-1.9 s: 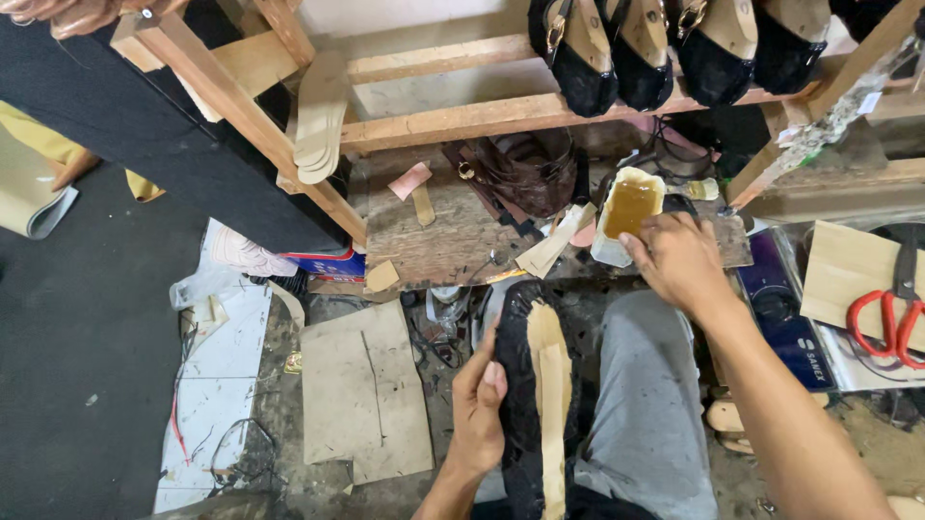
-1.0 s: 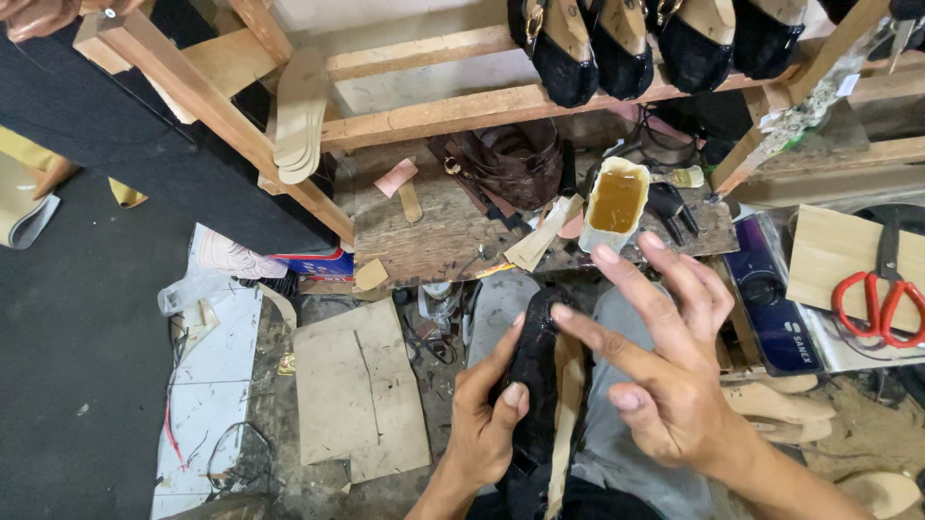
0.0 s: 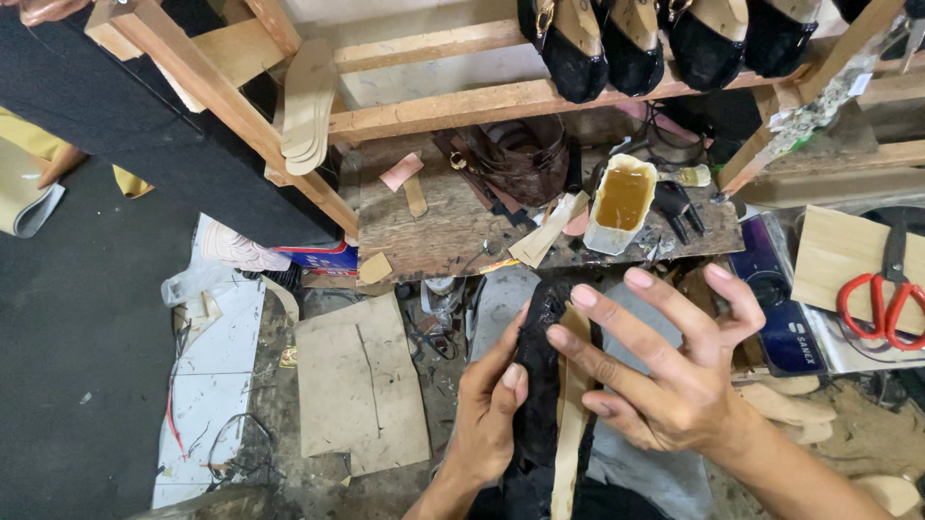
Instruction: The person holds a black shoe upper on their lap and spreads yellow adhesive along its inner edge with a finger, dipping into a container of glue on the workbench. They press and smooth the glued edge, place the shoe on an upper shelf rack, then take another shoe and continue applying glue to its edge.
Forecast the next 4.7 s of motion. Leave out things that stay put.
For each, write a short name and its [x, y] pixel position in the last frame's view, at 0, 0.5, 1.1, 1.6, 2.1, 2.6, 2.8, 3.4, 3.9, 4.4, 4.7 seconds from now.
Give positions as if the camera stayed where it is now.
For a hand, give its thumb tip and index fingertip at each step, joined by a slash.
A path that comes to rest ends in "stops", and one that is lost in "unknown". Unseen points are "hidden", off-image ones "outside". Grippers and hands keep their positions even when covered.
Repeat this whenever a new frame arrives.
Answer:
black shoe with tan insole strip: [552, 402] [552, 400] [554, 400] [495, 392] [526, 389] [552, 388] [551, 391] [551, 395] [553, 398] [507, 383] [517, 375]
left hand: [518, 367]/[527, 307] [524, 367]/[526, 307] [535, 377]/[532, 311] [448, 337]/[502, 324] [478, 354]/[486, 308] [519, 360]/[520, 304] [518, 363]/[523, 308] [511, 360]/[531, 307] [519, 363]/[536, 308] [473, 321]/[524, 320] [475, 352]/[488, 311]
right hand: [585, 394]/[563, 330] [589, 379]/[566, 325] [583, 359]/[568, 312] [643, 192]/[641, 178] [614, 226]/[626, 231] [601, 405]/[558, 312] [588, 398]/[561, 313] [577, 394]/[561, 335] [586, 395]/[566, 349] [666, 248]/[633, 229] [611, 218]/[630, 187]

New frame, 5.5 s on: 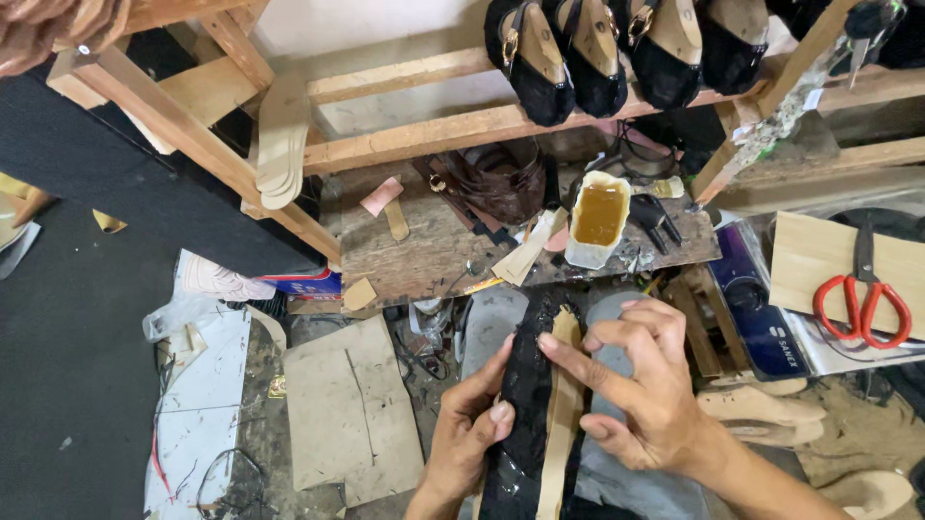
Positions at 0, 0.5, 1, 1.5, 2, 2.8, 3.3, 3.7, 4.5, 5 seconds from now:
black shoe with tan insole strip: [538, 416] [537, 420] [538, 423] [539, 423] [537, 423] [540, 424] [541, 426] [506, 408] [533, 398] [537, 409]
left hand: [506, 414]/[511, 347] [513, 408]/[515, 346] [508, 407]/[513, 347] [516, 414]/[516, 349] [509, 410]/[517, 348] [516, 426]/[521, 357] [516, 425]/[519, 359] [466, 374]/[487, 337] [501, 381]/[498, 327] [513, 399]/[510, 333]
right hand: [583, 426]/[555, 345] [577, 414]/[553, 353] [579, 413]/[554, 364] [589, 395]/[560, 354] [586, 417]/[555, 374] [591, 416]/[559, 372] [582, 387]/[562, 342] [632, 229]/[612, 204] [620, 370]/[575, 323] [582, 411]/[550, 345]

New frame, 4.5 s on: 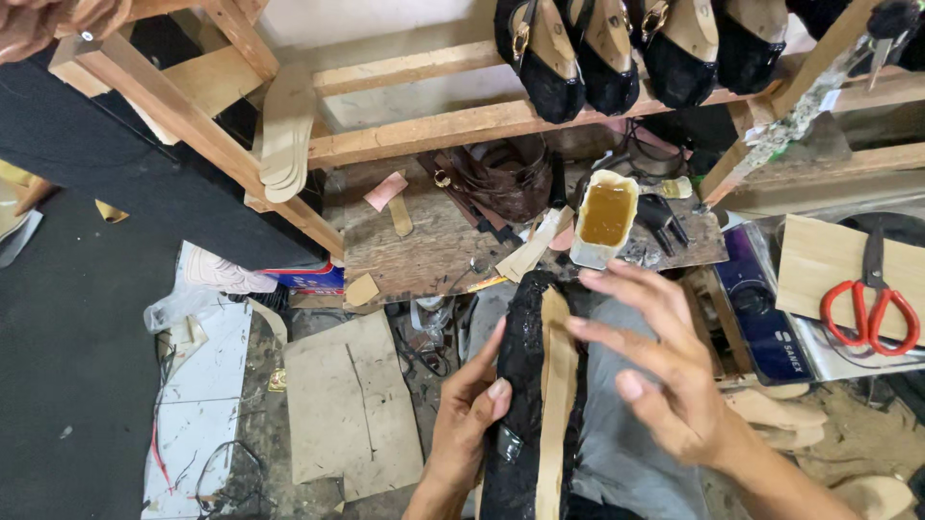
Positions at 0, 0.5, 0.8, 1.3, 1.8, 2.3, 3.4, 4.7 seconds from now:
black shoe with tan insole strip: [536, 399] [540, 410] [540, 412] [540, 421] stops
left hand: [504, 381]/[501, 326] [516, 400]/[514, 333] [516, 403]/[516, 337] [514, 403]/[516, 339] [512, 398]/[517, 337] [508, 394]/[520, 334] [518, 411]/[524, 345] [520, 414]/[523, 346]
right hand: [627, 374]/[581, 325] [588, 415]/[556, 347] [583, 407]/[557, 346] [587, 418]/[561, 355] [583, 426]/[555, 375] [579, 451]/[555, 405] [591, 410]/[564, 368] [589, 404]/[564, 364]

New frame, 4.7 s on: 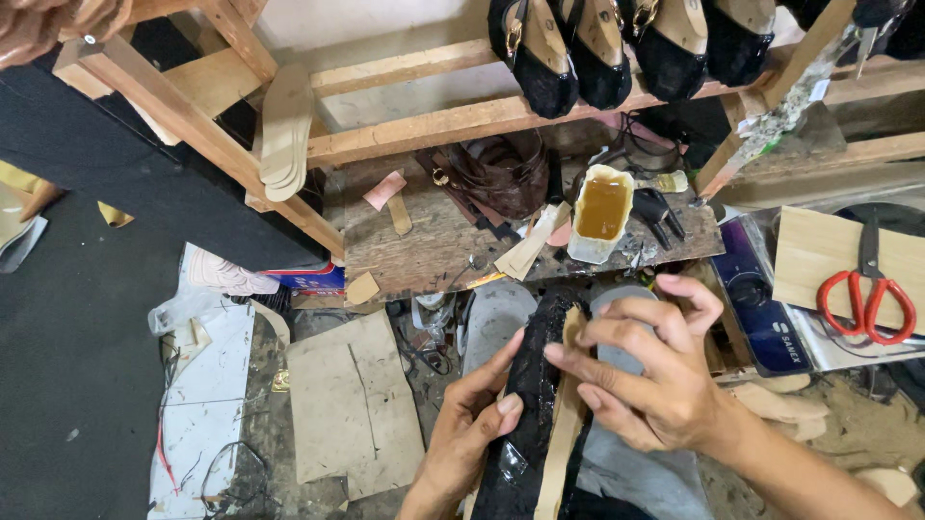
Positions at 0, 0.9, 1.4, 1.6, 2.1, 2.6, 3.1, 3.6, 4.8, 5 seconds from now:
black shoe with tan insole strip: [541, 413] [535, 393] [483, 385] [493, 388] [535, 383] [536, 386] [536, 387] [537, 388] [532, 394] [515, 388]
left hand: [518, 404]/[521, 338] [534, 401]/[508, 327] [431, 377]/[505, 371] [441, 378]/[469, 351] [504, 380]/[511, 319] [502, 389]/[512, 323] [501, 388]/[512, 323] [502, 386]/[514, 323] [497, 387]/[519, 331] [470, 375]/[507, 345]
right hand: [585, 391]/[559, 352] [607, 378]/[577, 361] [627, 239]/[598, 207] [629, 237]/[607, 225] [613, 425]/[564, 358] [584, 418]/[555, 360] [579, 421]/[549, 372] [576, 428]/[549, 378] [570, 398]/[543, 357] [638, 223]/[612, 206]

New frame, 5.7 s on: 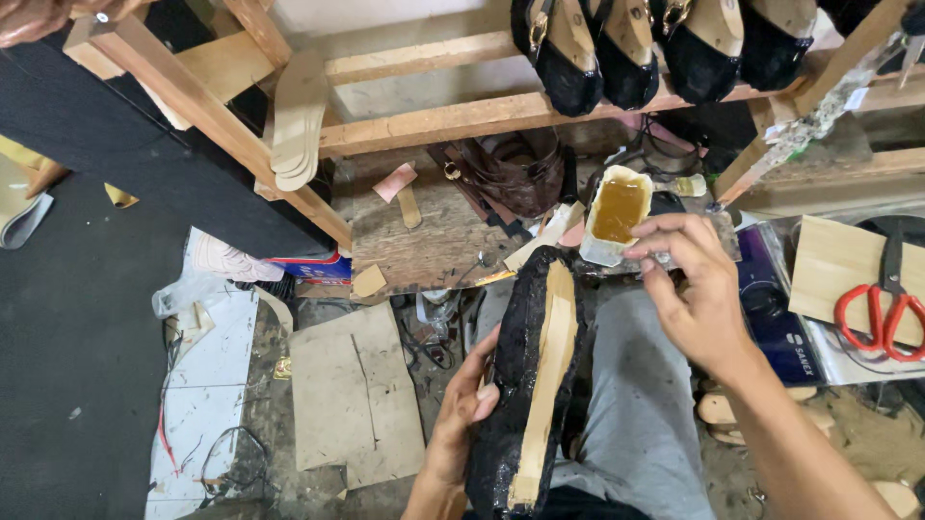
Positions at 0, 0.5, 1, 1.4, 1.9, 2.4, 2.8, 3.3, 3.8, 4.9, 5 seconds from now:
black shoe with tan insole strip: [529, 381] [548, 390] [547, 386] [532, 368] [510, 370] [543, 356] [548, 362] stops
left hand: [488, 394]/[510, 329] [508, 415]/[527, 332] [504, 404]/[523, 326] [491, 375]/[506, 330] [468, 382]/[493, 335] [505, 377]/[513, 307] [510, 382]/[515, 308] [510, 382]/[516, 309] [507, 387]/[518, 313] [512, 378]/[515, 309] [513, 379]/[517, 311]
right hand: [653, 269]/[638, 257] [637, 413]/[572, 346] [599, 458]/[557, 401] [594, 452]/[565, 406] [607, 242]/[618, 230] [621, 438]/[573, 363] [584, 439]/[561, 363] [582, 427]/[554, 362] [586, 443]/[560, 376] [580, 476]/[557, 418] [580, 465]/[560, 410]

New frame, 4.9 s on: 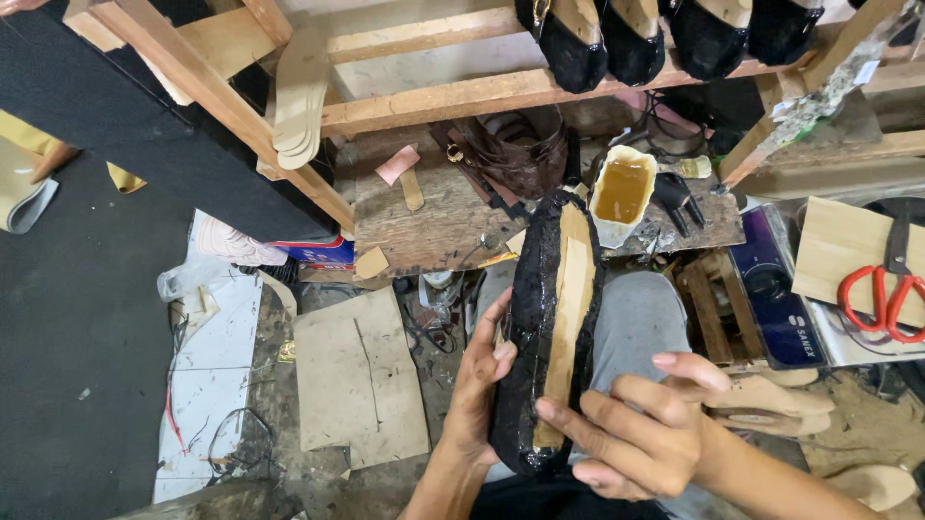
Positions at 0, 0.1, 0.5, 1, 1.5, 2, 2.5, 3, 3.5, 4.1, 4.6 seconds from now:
black shoe with tan insole strip: [549, 332] [551, 333] [547, 330] [544, 332] [543, 332] [543, 334] [546, 340] [552, 345] [551, 343] [534, 338] [499, 348]
left hand: [511, 351]/[516, 286] [512, 353]/[518, 289] [511, 350]/[518, 286] [507, 350]/[514, 286] [507, 351]/[514, 286] [507, 352]/[514, 288] [510, 359]/[518, 292] [510, 364]/[525, 296] [509, 365]/[525, 297] [485, 352]/[515, 299] [453, 361]/[494, 330]
right hand: [577, 446]/[556, 391] [577, 436]/[558, 383] [574, 447]/[552, 398] [573, 443]/[547, 398] [572, 442]/[544, 398] [566, 446]/[540, 401] [575, 436]/[544, 396] [583, 408]/[552, 364] [587, 395]/[560, 352] [584, 392]/[556, 345] [650, 227]/[622, 200]

